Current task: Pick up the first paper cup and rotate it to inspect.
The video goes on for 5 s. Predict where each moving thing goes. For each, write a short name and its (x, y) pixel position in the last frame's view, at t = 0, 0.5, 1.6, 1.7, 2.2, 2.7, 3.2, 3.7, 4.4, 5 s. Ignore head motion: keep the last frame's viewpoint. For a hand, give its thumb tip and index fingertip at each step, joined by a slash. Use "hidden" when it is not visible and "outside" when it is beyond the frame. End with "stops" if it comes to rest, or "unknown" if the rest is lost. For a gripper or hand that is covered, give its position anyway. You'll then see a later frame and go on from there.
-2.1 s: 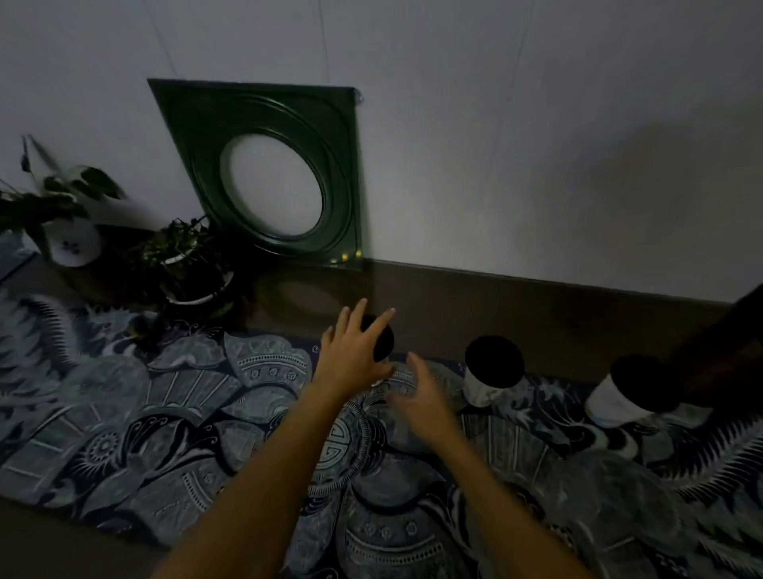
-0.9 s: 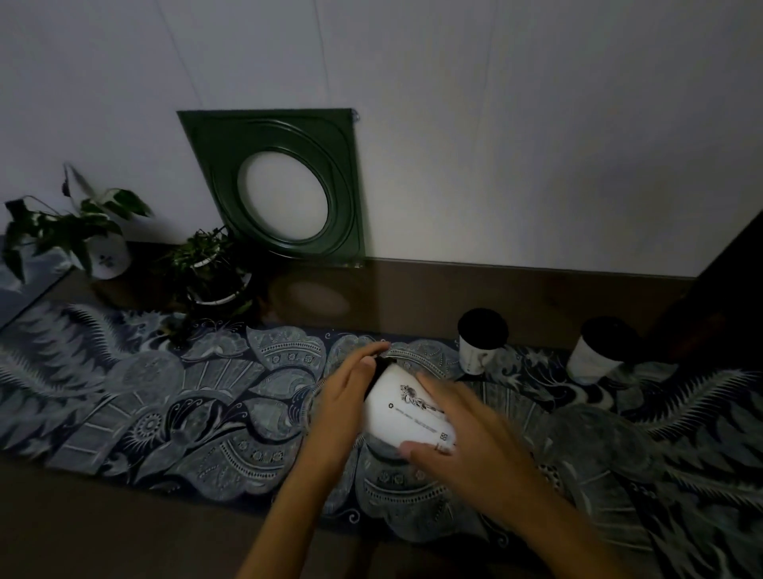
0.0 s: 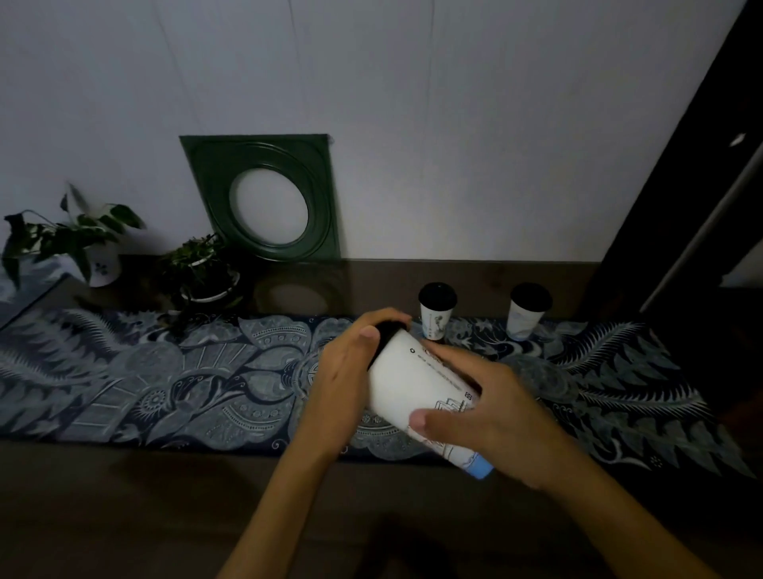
white printed paper cup with black lid: (423, 399) (396, 393) (393, 408) (402, 421) (398, 422) (394, 421) (387, 412) (398, 396) (426, 403) (433, 403)
left hand: (370, 323)/(409, 320) (349, 318)/(387, 318) (343, 333)/(380, 333) (336, 337)/(378, 331) (344, 337)/(381, 332) (338, 345)/(375, 342) (329, 333)/(367, 330) (333, 324)/(373, 319) (331, 327)/(378, 310) (327, 325)/(379, 309)
right hand: (406, 427)/(412, 338) (390, 444)/(410, 337) (392, 456)/(403, 365) (406, 436)/(398, 381) (397, 457)/(401, 375) (389, 468)/(399, 368) (387, 466)/(399, 356) (409, 457)/(417, 356) (445, 406)/(430, 365) (459, 418)/(435, 352)

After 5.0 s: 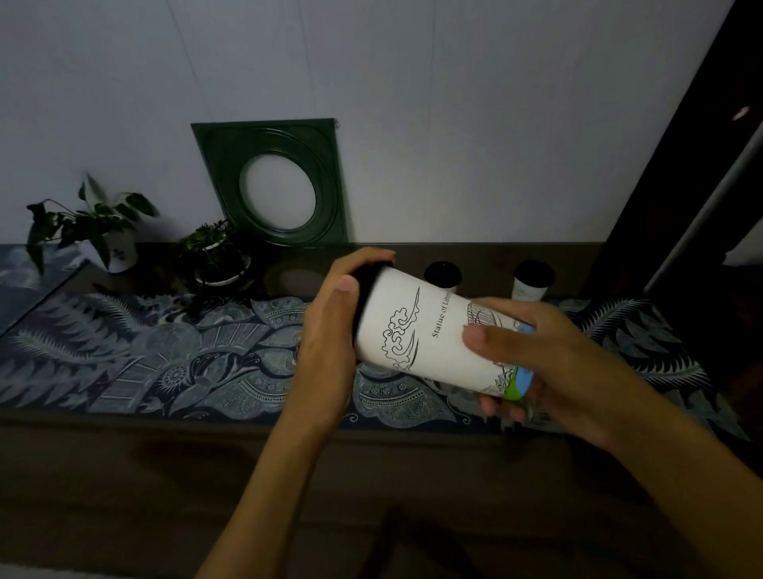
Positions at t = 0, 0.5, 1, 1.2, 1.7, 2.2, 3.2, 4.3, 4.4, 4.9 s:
white printed paper cup with black lid: (438, 333) (433, 325) (420, 341) (419, 336) (421, 333) (422, 326) (431, 290) (445, 284) (444, 274) (448, 297)
left hand: (344, 271)/(389, 257) (331, 266)/(382, 249) (336, 266)/(381, 261) (335, 271)/(379, 268) (321, 262)/(372, 253) (318, 272)/(362, 256) (365, 300)/(438, 302) (385, 288)/(470, 307) (363, 284)/(436, 284) (407, 298)/(480, 315)
right hand: (460, 338)/(439, 296) (445, 348)/(439, 287) (427, 368)/(422, 306) (418, 384)/(419, 292) (430, 354)/(430, 283) (454, 319)/(442, 281) (435, 216)/(435, 167) (444, 214)/(450, 173) (441, 205)/(466, 174) (454, 233)/(430, 171)

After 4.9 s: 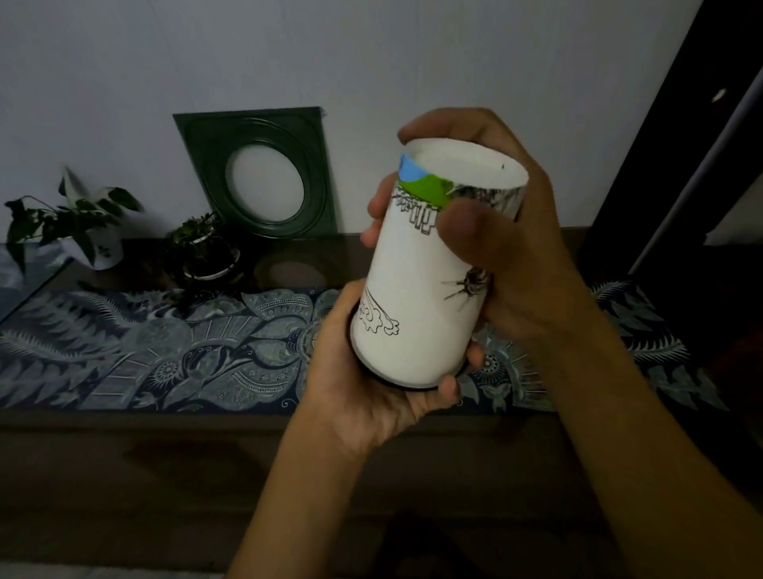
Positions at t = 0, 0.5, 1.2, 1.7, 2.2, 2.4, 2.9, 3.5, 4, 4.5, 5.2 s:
white printed paper cup with black lid: (434, 265) (435, 254) (440, 275) (444, 258) (448, 240) (452, 264) (429, 249) (436, 246) (436, 258) (439, 243) (434, 262)
left hand: (395, 270)/(466, 286) (381, 262)/(449, 275) (393, 275)/(465, 291) unknown
right hand: (435, 192)/(413, 142) (443, 198)/(431, 136) (448, 203)/(408, 146) unknown

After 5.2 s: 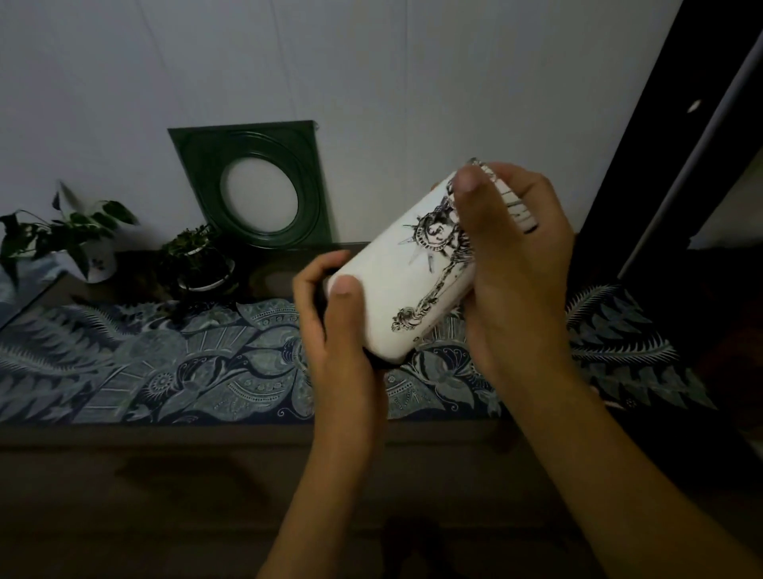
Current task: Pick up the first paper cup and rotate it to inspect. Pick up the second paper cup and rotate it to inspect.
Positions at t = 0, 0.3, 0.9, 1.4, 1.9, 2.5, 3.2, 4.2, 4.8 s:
white printed paper cup with black lid: (423, 265) (426, 287) (415, 298) (403, 307) (380, 317) (372, 352) (365, 429) (372, 432) (372, 432)
left hand: (354, 276)/(366, 259) (369, 285)/(440, 299) (361, 293)/(422, 301) (355, 312)/(366, 305) (334, 311)/(353, 318) (340, 362)/(351, 345) (342, 429)/(349, 428) (361, 364)/(333, 330) (423, 266)/(401, 242)
right hand: (444, 188)/(466, 175) (447, 225)/(417, 174) (431, 224)/(422, 194) (425, 246)/(429, 238) (354, 380)/(371, 298) (396, 345)/(391, 331) (386, 413)/(382, 418) (405, 361)/(424, 319) (447, 288)/(473, 259)

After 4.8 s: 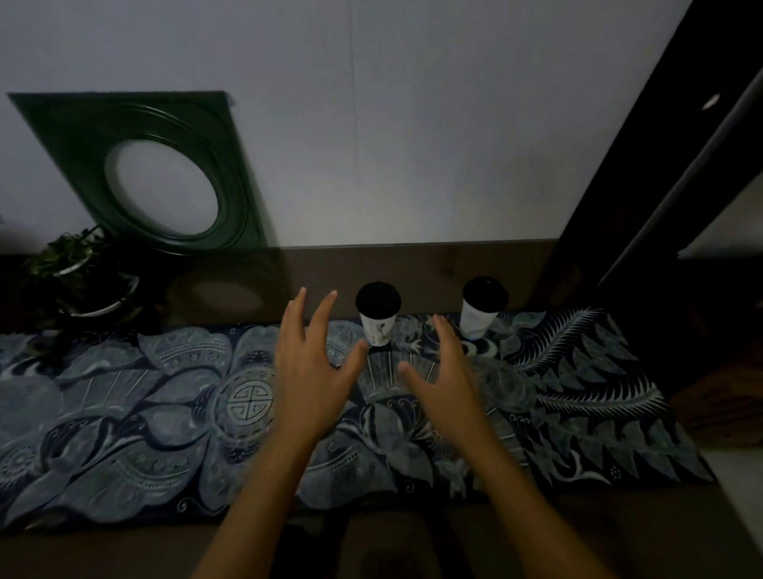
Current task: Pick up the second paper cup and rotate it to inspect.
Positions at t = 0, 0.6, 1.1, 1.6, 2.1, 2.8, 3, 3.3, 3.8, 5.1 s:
white printed paper cup with black lid: (378, 314) (378, 314) (375, 309) (367, 386) (360, 565) outside outside outside outside outside
left hand: (363, 338)/(333, 295) (405, 302)/(392, 274) (381, 288)/(369, 271) (309, 332)/(341, 329) (273, 473)/(333, 450) outside/(307, 527) outside/(306, 553) outside/(305, 522) (255, 542)/(318, 518) outside/(353, 520)
right hand: (398, 361)/(435, 314) (374, 336)/(395, 309) (368, 341)/(375, 306) (380, 442)/(373, 337) outside/(351, 500) outside outside outside/(369, 561) outside/(355, 566) outside

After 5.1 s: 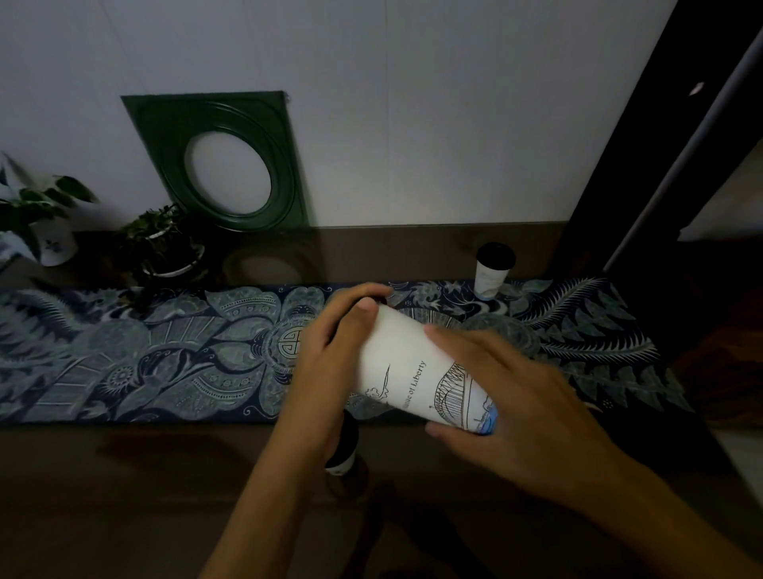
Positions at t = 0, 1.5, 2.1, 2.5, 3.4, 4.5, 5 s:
white printed paper cup with black lid: (422, 369) (419, 387) (413, 390) (410, 375) (422, 379) (422, 315) (427, 305)
left hand: (375, 308)/(397, 294) (366, 321)/(392, 305) (360, 321)/(387, 305) (355, 313)/(385, 293) (350, 321)/(379, 302) (339, 325)/(365, 301) (344, 322)/(371, 301)
right hand: (428, 439)/(426, 329) (437, 390)/(418, 361) (420, 400)/(414, 348) (419, 445)/(415, 326) (442, 381)/(432, 334) (440, 237)/(456, 215) (444, 217)/(459, 207)

